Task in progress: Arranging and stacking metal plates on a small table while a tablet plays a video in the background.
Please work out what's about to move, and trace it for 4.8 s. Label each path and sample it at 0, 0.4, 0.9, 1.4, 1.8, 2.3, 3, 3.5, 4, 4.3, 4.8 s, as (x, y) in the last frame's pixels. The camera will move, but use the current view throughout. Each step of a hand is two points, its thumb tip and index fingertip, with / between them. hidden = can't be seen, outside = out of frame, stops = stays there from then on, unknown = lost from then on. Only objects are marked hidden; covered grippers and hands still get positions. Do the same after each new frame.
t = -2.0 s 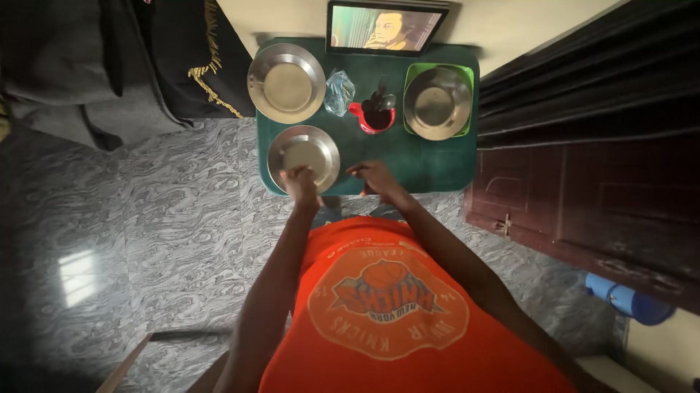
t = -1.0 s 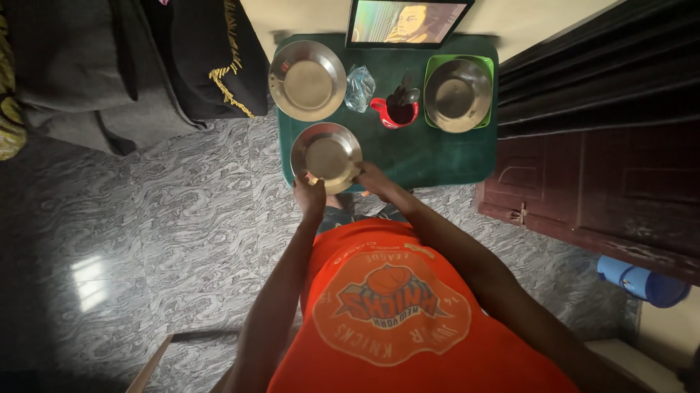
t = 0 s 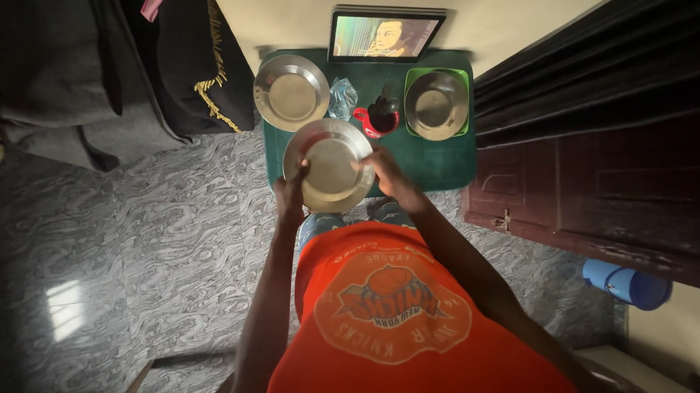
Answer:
small steel plate: (329, 166) (343, 168) (365, 168) (408, 161) (423, 137) (424, 140) (423, 118) (430, 111) (434, 102) stops
left hand: (305, 164)/(307, 163) (319, 166)/(321, 166) (337, 167)/(332, 165) (349, 157)/(362, 157) (392, 152)/(385, 148) (396, 157)/(390, 153) (392, 167)/(383, 160) (389, 166)/(384, 162) (370, 169)/(370, 165) (348, 171)/(349, 168) (321, 177)/(323, 175)
right hand: (356, 162)/(351, 153) (362, 157)/(360, 161) (380, 155)/(374, 156) (424, 164)/(416, 150) (435, 158)/(426, 169) (430, 157)/(422, 157) (421, 143)/(418, 139) (430, 141)/(431, 130) (399, 151)/(392, 150) (381, 156)/(377, 160) (340, 191)/(344, 201)

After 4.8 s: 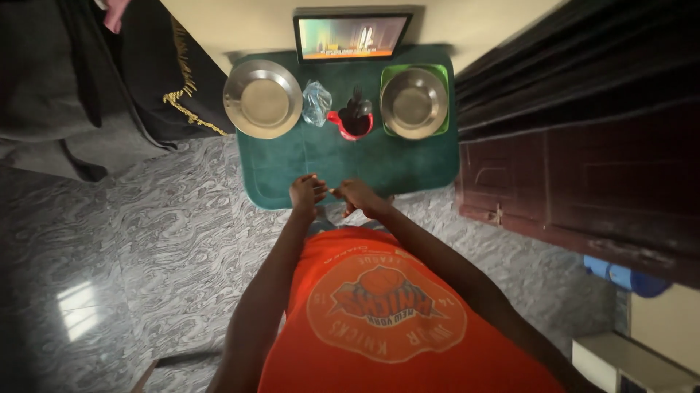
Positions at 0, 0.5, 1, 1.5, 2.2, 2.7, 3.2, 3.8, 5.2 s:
large steel plate: (262, 99) (262, 99) (273, 94) (279, 95) (315, 126) (352, 163) (377, 141) (413, 130) (413, 112)
left hand: (313, 176)/(316, 174) (294, 156)/(299, 161) (279, 125)/(293, 132) (280, 130)/(282, 130) (288, 145)/(302, 147) (300, 141)/(325, 149) (315, 136)/(335, 138) (357, 136)/(373, 150) (385, 159)/(383, 159)
right hand: (331, 190)/(336, 199) (320, 184)/(329, 195) (308, 160)/(318, 172) (316, 148)/(320, 156) (347, 164)/(344, 143) (376, 181)/(373, 174) (398, 138)/(390, 135) (424, 164)/(414, 151) (422, 138)/(419, 146)

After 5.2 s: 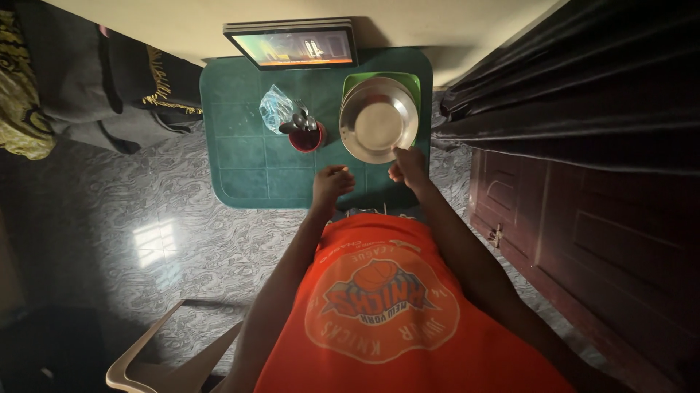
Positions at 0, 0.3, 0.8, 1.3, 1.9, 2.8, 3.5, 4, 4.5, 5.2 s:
large steel plate: (378, 120) (380, 117) (372, 113) (372, 113) (372, 113) (383, 151) (332, 148) (220, 168) (193, 158) (218, 142)
green square plastic tray: (381, 110) (381, 110) (381, 110) (381, 110) (369, 109) (380, 144) (316, 150) (192, 169) (174, 153) (210, 137)
left hand: (345, 169)/(347, 167) (346, 170)/(348, 169) (359, 164)/(362, 165) (358, 156)/(359, 156) (335, 150)/(337, 141) (356, 181)/(354, 188) (307, 178)/(312, 183) (220, 200)/(231, 201) (196, 190)/(205, 190) (222, 176)/(225, 167)
right hand: (393, 146)/(393, 153) (394, 144)/(393, 148) (396, 150)/(399, 157) (400, 154)/(405, 159) (404, 147)/(405, 142) (417, 171)/(416, 177) (389, 167)/(388, 168) (298, 182)/(299, 181) (273, 176)/(267, 176) (281, 161)/(281, 164)

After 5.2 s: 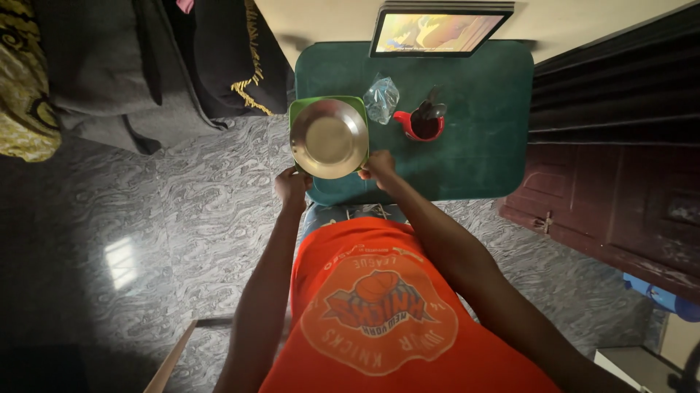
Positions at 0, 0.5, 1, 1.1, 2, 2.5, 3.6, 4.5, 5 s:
large steel plate: (329, 139) (328, 120) (327, 127) stops
green square plastic tray: (328, 133) (327, 116) (326, 123) stops
metal spoon: hidden hidden hidden hidden (397, 128) (393, 145) (361, 155) (374, 150) (343, 122)
left hand: (304, 175)/(304, 166) (306, 156)/(303, 148) (326, 173)/(331, 170) (346, 176)/(347, 174) (395, 129)/(390, 128) (376, 151)/(377, 156) (354, 150)/(367, 163) (365, 158)/(383, 163) (344, 166)/(348, 160)
right hand: (361, 161)/(361, 164) (358, 140)/(355, 146) (384, 181)/(381, 183) (386, 184)/(385, 186) (431, 164)/(424, 163) (419, 153)/(430, 127) (381, 187)/(380, 189) (373, 176)/(373, 167) (368, 146)/(364, 147)

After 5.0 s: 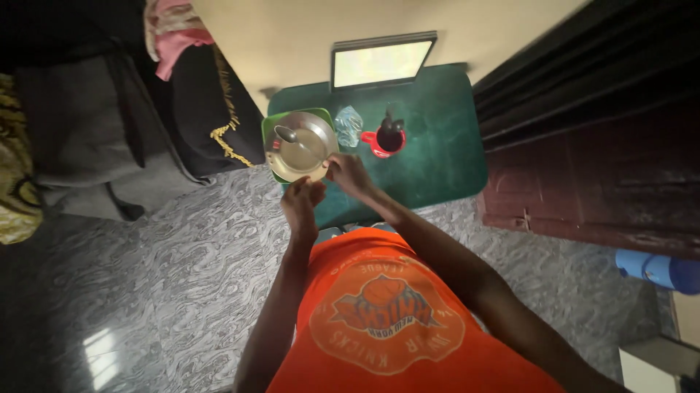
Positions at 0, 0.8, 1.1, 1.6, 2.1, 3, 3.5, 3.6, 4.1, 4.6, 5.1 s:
metal spoon: (300, 144) (303, 162) (302, 164) stops
metal spoon: hidden hidden hidden hidden hidden (390, 147) (385, 149) (387, 149) (359, 157) (336, 173) (353, 183)
left hand: (307, 181)/(310, 177) (282, 193)/(285, 190) (316, 172)/(318, 167) (340, 161)/(343, 156) (368, 153)/(367, 148) (388, 160)/(362, 131) (378, 159)/(377, 152) (378, 159)/(378, 149) (352, 166)/(359, 157) (334, 170)/(341, 172) (343, 176)/(355, 168)
right hand: (327, 161)/(325, 164) (322, 178)/(323, 173) (325, 176)/(323, 177) (378, 146)/(376, 145) (377, 154)/(373, 142) (383, 142)/(381, 130) (381, 146)/(368, 123) (378, 143)/(371, 122) (349, 157)/(356, 130) (342, 195)/(343, 165) (361, 201)/(353, 203)

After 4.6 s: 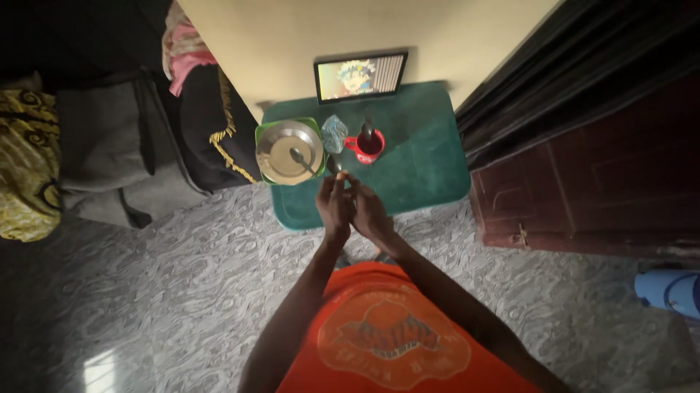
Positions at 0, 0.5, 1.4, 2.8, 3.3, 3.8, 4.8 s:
metal spoon: (339, 174) (351, 179) (353, 192) (308, 174) stops
left hand: (339, 176)/(346, 179) (346, 178)/(358, 172) (351, 189)/(354, 186) (286, 194)/(292, 195) (333, 186)/(334, 187) (366, 159)/(363, 155) (378, 142)/(373, 141)
right hand: (346, 201)/(347, 172) (364, 207)/(356, 208) (372, 204)/(370, 209) (311, 196)/(315, 191) (340, 196)/(340, 200) (376, 165)/(376, 165) (381, 165)/(381, 158)

